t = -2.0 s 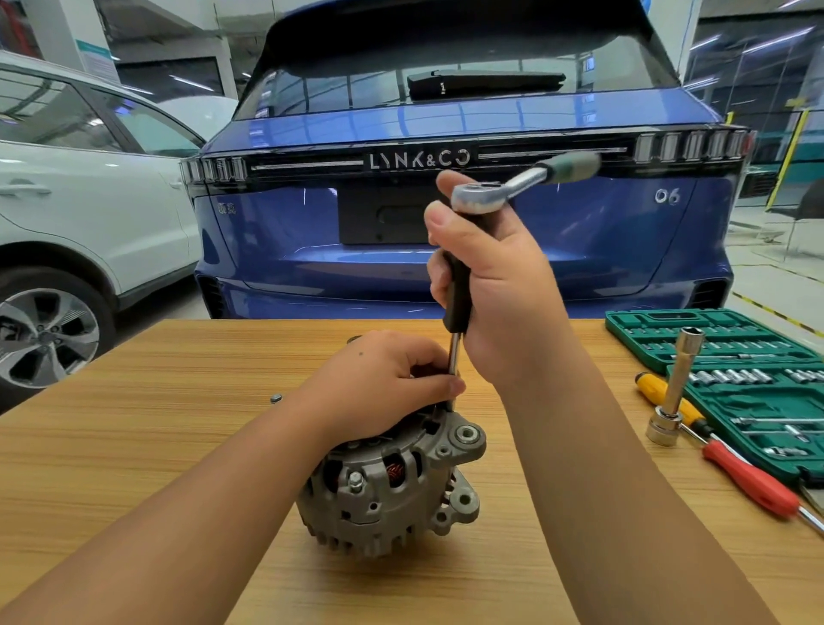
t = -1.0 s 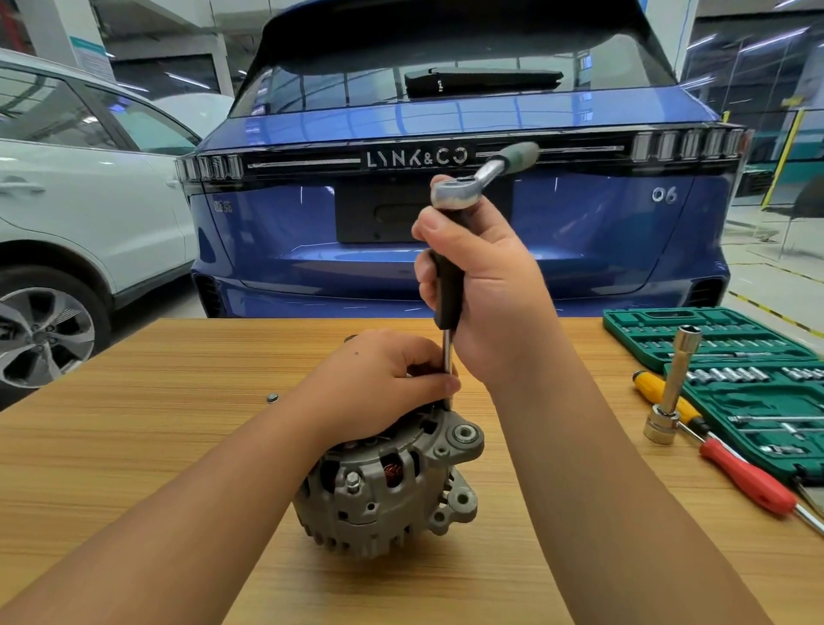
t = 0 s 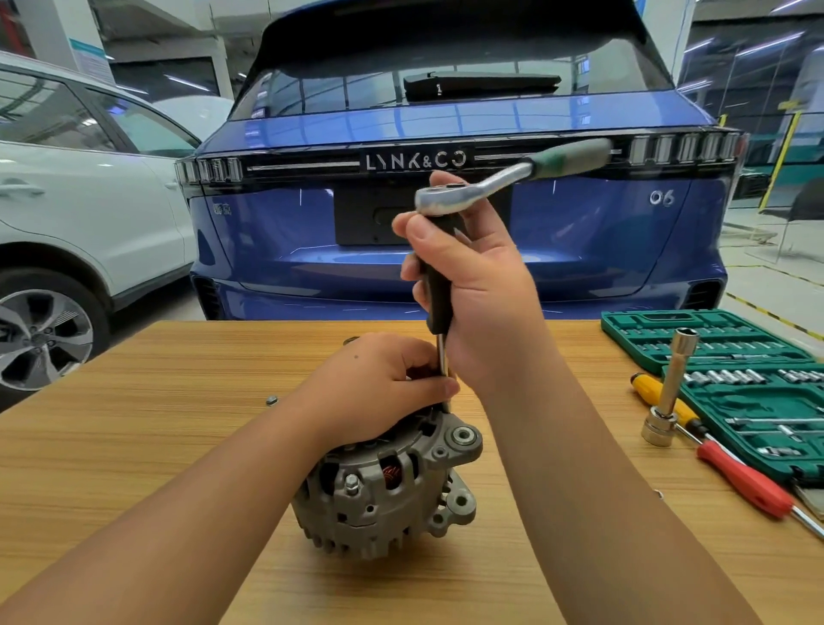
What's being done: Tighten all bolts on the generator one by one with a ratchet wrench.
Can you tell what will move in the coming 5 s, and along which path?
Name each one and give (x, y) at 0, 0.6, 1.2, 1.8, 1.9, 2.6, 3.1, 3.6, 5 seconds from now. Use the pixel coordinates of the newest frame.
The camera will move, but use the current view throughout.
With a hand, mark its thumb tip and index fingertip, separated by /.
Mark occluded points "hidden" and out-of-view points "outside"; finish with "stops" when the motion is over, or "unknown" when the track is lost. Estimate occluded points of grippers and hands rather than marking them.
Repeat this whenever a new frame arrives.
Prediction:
ratchet wrench with green-gray handle and black extension: (444, 201) (435, 208) (454, 202) (478, 198) (471, 198) (445, 204) (454, 204) (462, 202) (501, 201)
right hand: (409, 228)/(422, 186) (454, 181)/(416, 180) (421, 229)/(432, 170) (438, 205)/(438, 217) (434, 218)/(432, 190) (447, 182)/(420, 191) (409, 225)/(419, 176) (475, 184)/(431, 199) (454, 200)/(448, 183)

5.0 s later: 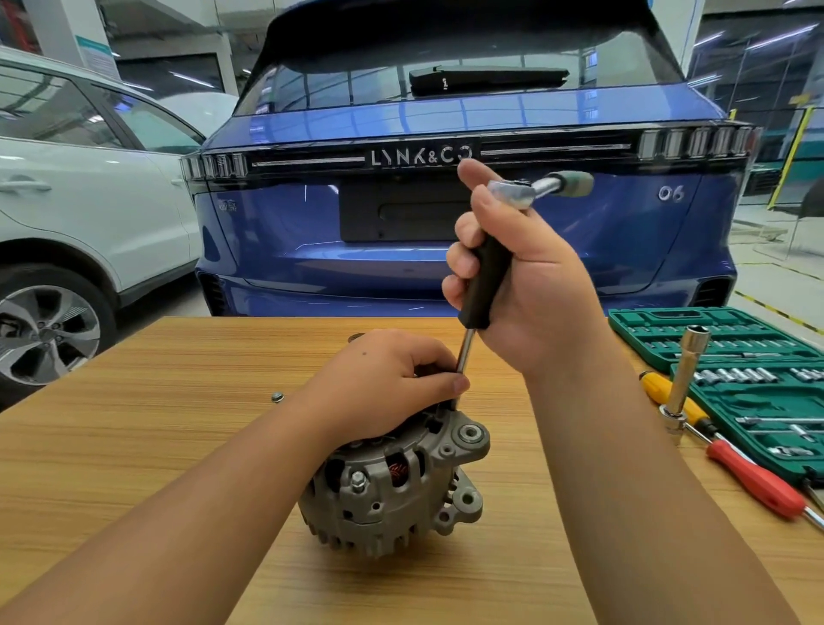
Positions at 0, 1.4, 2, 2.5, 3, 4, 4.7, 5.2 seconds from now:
ratchet wrench with green-gray handle and black extension: (511, 195) (456, 201) (494, 195) (454, 199) (482, 194) (499, 195) (455, 200) (464, 197)
right hand: (462, 194)/(457, 176) (462, 212)/(430, 162) (439, 210)/(449, 185) (480, 210)/(422, 173) (440, 210)/(441, 198) (445, 202)/(451, 214) (492, 180)/(422, 171) (418, 216)/(433, 159)

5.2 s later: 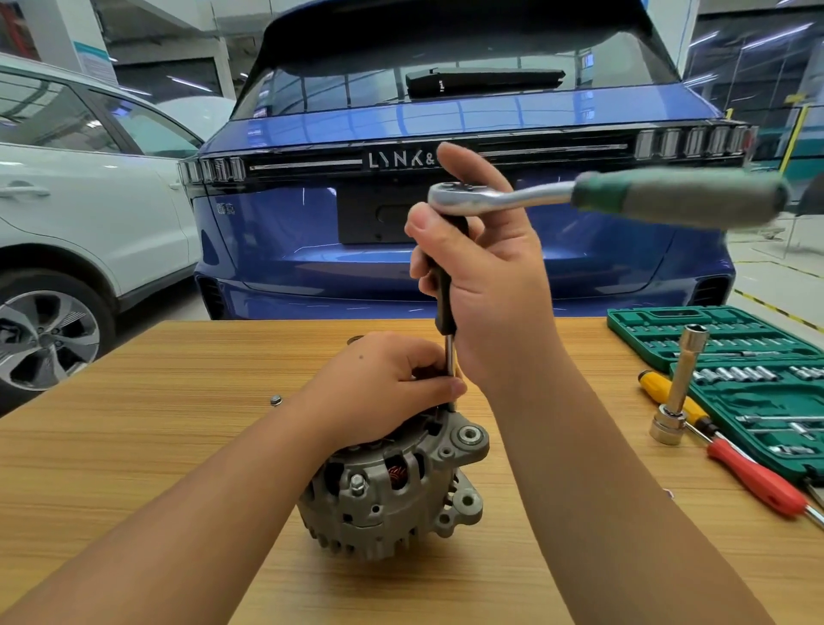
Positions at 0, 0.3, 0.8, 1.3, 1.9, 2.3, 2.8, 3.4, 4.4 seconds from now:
ratchet wrench with green-gray handle and black extension: (460, 198) (447, 203) (513, 198) (449, 203) (494, 194) (456, 198) (487, 198) (523, 185) (540, 192)
left hand: (463, 377)/(462, 383) (461, 377)/(459, 383) (467, 380)/(465, 386) (461, 379)/(459, 383) (463, 378)/(459, 383) (461, 378)/(461, 381) (480, 364)/(456, 374) (413, 320)/(383, 342) (426, 362)/(375, 380)
right hand: (414, 218)/(428, 161) (464, 213)/(417, 167) (455, 191)/(463, 212) (416, 206)/(397, 175) (444, 207)/(457, 195) (416, 213)/(427, 166) (445, 189)/(435, 189) (480, 170)/(470, 180) (511, 153)/(476, 195)

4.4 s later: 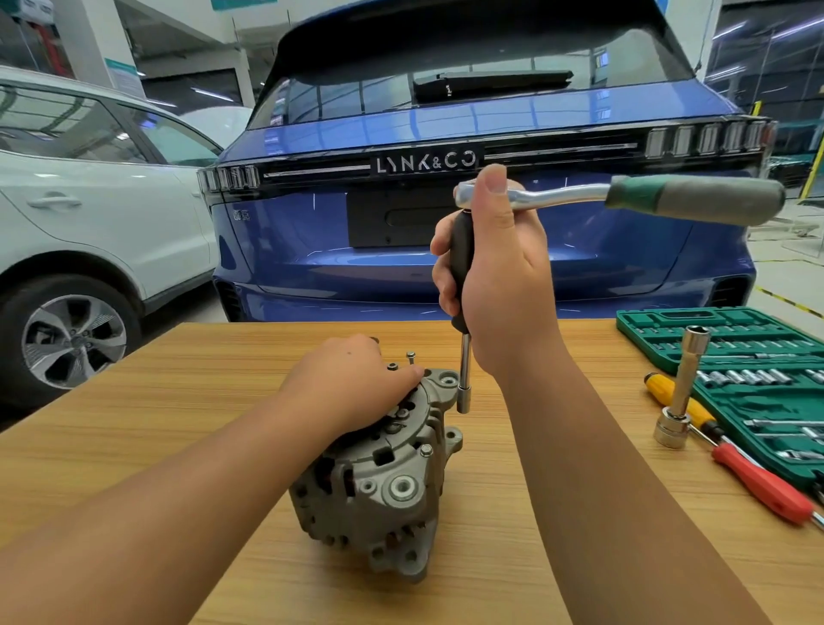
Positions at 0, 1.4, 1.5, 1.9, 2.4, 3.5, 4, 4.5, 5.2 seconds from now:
ratchet wrench with green-gray handle and black extension: (515, 198) (517, 138) (490, 155) (485, 152) (469, 166) (445, 169) (380, 161) (450, 173) (459, 172)
gray metal generator (alternator): (375, 466) (392, 473) stops
left hand: (422, 362)/(374, 380) (474, 409)/(458, 384) (473, 409)/(458, 387) (472, 408)/(457, 388) (471, 407)/(454, 384) (468, 351)/(467, 376) stops
right hand: (486, 162)/(455, 202) (533, 119)/(494, 165) (508, 134)/(475, 177) (500, 132)/(469, 174) (479, 148)/(457, 200) (455, 148)/(417, 131) (386, 154)/(394, 179) (433, 159)/(417, 182) (419, 167)/(400, 161)

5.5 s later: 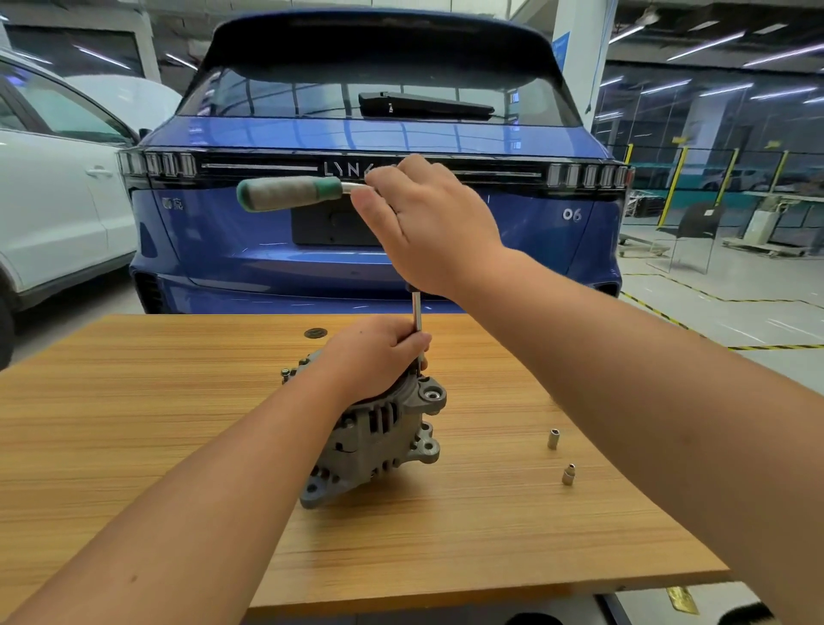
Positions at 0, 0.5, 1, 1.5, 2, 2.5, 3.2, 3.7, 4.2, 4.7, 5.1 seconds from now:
ratchet wrench with green-gray handle and black extension: (354, 189) (422, 197) (402, 194) (367, 189) (424, 198) (410, 196) (353, 188) (422, 196) (392, 189) (355, 187) (424, 197)
right hand: (357, 190)/(370, 194) (406, 183)/(396, 202) (405, 174)/(397, 161) (375, 188)/(375, 185) (397, 191)/(389, 201) (413, 157)/(401, 159) (361, 180)/(391, 215) (399, 179)/(390, 190) (398, 194)/(389, 185) (365, 184)/(381, 202) (398, 183)/(390, 199)

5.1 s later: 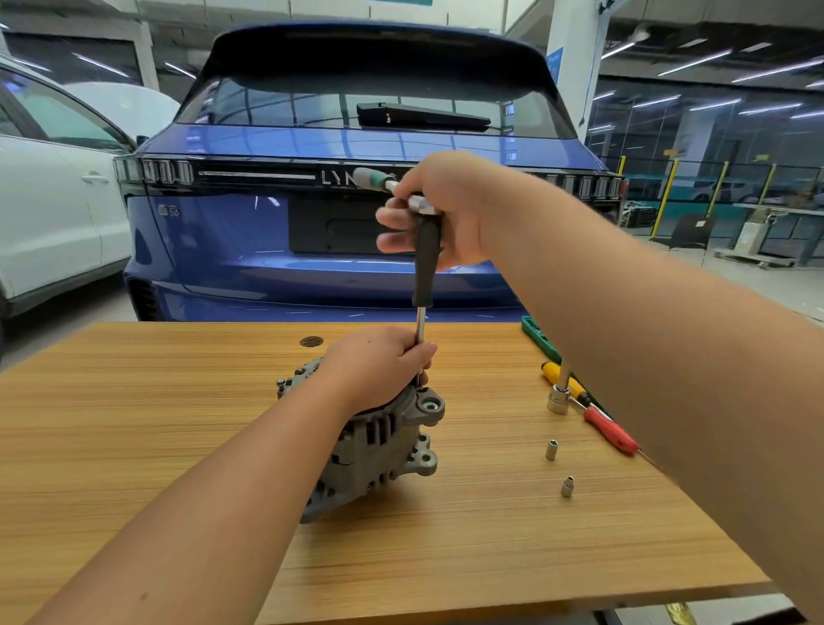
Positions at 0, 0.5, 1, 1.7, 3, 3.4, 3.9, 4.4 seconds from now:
ratchet wrench with green-gray handle and black extension: (422, 207) (410, 196) (367, 202) (429, 207) (393, 191) (431, 207) (392, 205) (366, 196)
right hand: (397, 194)/(389, 209) (412, 203)/(403, 199) (374, 204)/(362, 180) (407, 194)/(399, 203) (402, 193)/(415, 217) (430, 182)/(424, 186) (381, 210)/(381, 214) (372, 198)/(394, 227)

